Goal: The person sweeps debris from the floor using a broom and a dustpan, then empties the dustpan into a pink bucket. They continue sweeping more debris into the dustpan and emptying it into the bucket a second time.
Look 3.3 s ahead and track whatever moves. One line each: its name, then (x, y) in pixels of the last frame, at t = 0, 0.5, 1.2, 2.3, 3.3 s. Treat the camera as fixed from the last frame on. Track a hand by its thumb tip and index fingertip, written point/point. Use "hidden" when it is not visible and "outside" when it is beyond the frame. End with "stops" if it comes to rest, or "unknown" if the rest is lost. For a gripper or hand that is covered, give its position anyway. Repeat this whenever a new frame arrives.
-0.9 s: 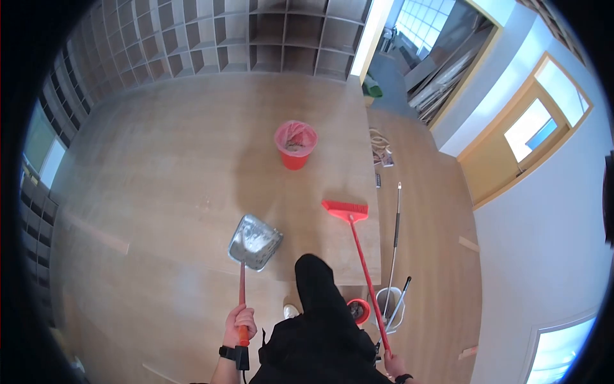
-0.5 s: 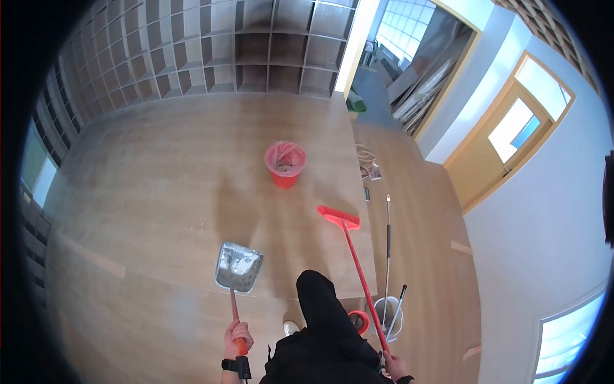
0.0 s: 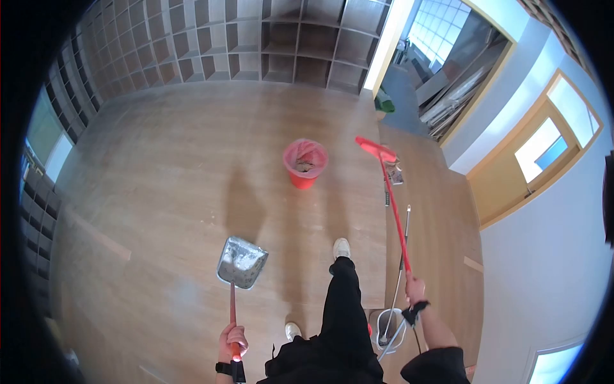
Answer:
red broom: (381, 159) (382, 138) (379, 151) (380, 246) (377, 217)
metal dustpan with long red handle: (241, 264) (256, 245) (254, 242) (262, 270) (222, 276)
left hand: (233, 324)/(230, 333) (252, 307)/(252, 317) (230, 289)/(232, 294) (209, 307)/(218, 306) (212, 326)/(208, 321)
right hand: (408, 273)/(407, 285) (406, 193)/(408, 203) (410, 226)/(412, 240) (402, 373)/(400, 382) (397, 312)/(398, 322)

